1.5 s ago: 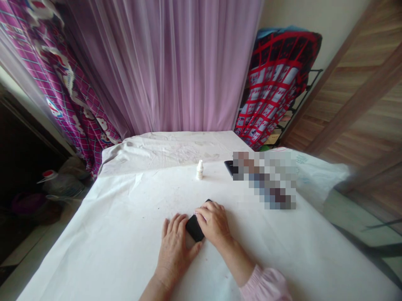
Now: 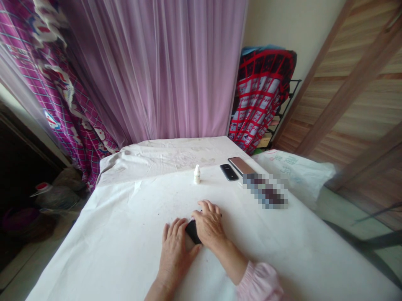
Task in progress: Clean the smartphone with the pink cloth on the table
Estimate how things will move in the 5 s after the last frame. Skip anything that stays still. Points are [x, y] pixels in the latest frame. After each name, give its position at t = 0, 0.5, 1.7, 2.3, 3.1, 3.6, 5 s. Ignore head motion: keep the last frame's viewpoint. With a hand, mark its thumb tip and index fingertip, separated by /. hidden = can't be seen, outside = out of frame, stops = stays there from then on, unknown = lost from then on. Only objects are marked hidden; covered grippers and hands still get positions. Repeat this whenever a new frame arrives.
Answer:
small pink cloth: [193, 216] [205, 206] [214, 208] [207, 207] [200, 217] [207, 207] [199, 216]
right hand: [195, 215]/[192, 218] [207, 205]/[204, 208] [217, 208]/[216, 211] [209, 206]/[207, 208] [201, 216]/[199, 218] [209, 206]/[207, 207] [202, 215]/[199, 217]

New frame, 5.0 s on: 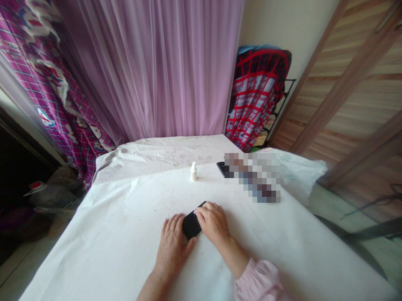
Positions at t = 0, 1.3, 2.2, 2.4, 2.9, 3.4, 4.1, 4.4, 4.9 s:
small pink cloth: [195, 212] [200, 212] [207, 209] [210, 207] [205, 212] [201, 216] [210, 210] [207, 215] [200, 222]
right hand: [198, 211]/[195, 213] [203, 212]/[199, 212] [211, 209]/[207, 209] [213, 207]/[210, 209] [208, 212]/[204, 213] [204, 216]/[200, 218] [214, 211]/[210, 212] [210, 216]/[206, 216] [202, 222]/[199, 224]

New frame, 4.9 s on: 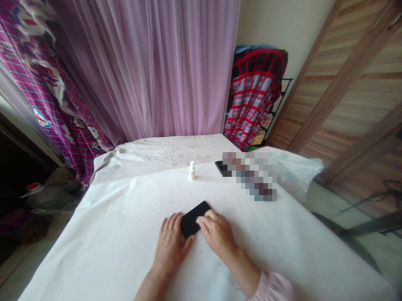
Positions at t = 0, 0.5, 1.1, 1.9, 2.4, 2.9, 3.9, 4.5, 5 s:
small pink cloth: [199, 221] [208, 214] [205, 218] [202, 221] [211, 215] [209, 215] [203, 202] [206, 203] [208, 207]
right hand: [201, 220]/[197, 222] [210, 214]/[207, 215] [207, 218]/[204, 220] [205, 222]/[201, 223] [214, 215]/[210, 215] [212, 216]/[207, 218] [204, 200]/[201, 202] [208, 204]/[205, 205] [210, 207]/[208, 208]

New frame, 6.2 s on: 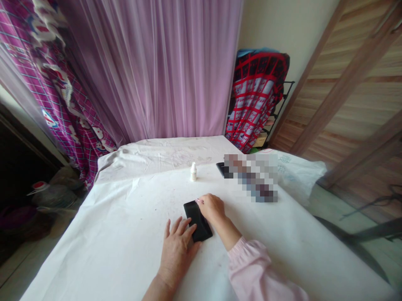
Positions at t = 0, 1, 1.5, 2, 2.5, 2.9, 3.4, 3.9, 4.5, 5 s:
small pink cloth: [199, 201] [198, 202] [193, 200] [199, 209] [200, 211] [198, 209] [206, 205] [209, 206] [198, 209] [184, 211]
left hand: [194, 242]/[196, 226] [194, 239]/[197, 226] [192, 242]/[198, 226] [197, 239]/[200, 225] [188, 227]/[192, 210] [193, 229]/[191, 206] [198, 227]/[187, 210] [193, 229]/[186, 209] [188, 230]/[181, 212] [189, 230]/[182, 213]
right hand: [198, 200]/[199, 204] [198, 201]/[198, 205] [193, 198]/[194, 202] [199, 210]/[199, 212] [200, 211]/[199, 212] [198, 207]/[197, 209] [205, 206]/[204, 206] [210, 205]/[207, 206] [198, 207]/[196, 209] [184, 210]/[182, 211]

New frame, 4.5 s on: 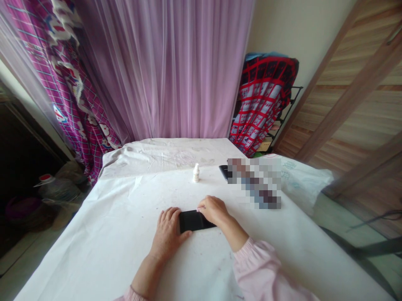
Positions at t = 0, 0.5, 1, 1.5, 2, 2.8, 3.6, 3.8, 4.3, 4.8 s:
small pink cloth: [199, 210] [185, 211] [192, 210] [207, 206] [206, 207] [191, 213] [204, 207] [205, 206] [201, 209] [190, 214]
left hand: [188, 231]/[182, 213] [189, 231]/[183, 213] [189, 231]/[182, 213] [188, 230]/[182, 213] [191, 231]/[182, 215] [192, 233]/[182, 215] [192, 231]/[183, 214] [195, 237]/[184, 216] [190, 235]/[185, 216] [190, 234]/[185, 216]
right hand: [199, 209]/[197, 210] [185, 211]/[183, 212] [191, 210]/[190, 210] [208, 205]/[205, 207] [208, 207]/[206, 209] [193, 212]/[190, 215] [206, 207]/[204, 208] [207, 205]/[205, 208] [203, 208]/[201, 210] [193, 212]/[191, 216]

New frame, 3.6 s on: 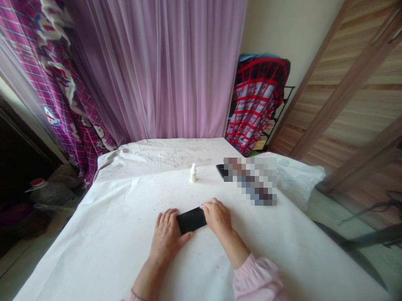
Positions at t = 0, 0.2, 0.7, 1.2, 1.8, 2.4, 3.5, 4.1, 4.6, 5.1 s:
small pink cloth: [202, 207] [203, 206] [199, 208] [188, 214] [201, 207] [201, 210] [208, 207] [213, 217] [209, 207] [210, 207]
right hand: [204, 206]/[202, 208] [204, 205]/[202, 208] [201, 208]/[199, 210] [191, 212]/[189, 215] [203, 206]/[201, 208] [203, 210]/[200, 211] [210, 208]/[207, 208] [216, 218]/[211, 218] [211, 207]/[208, 209] [212, 207]/[211, 211]

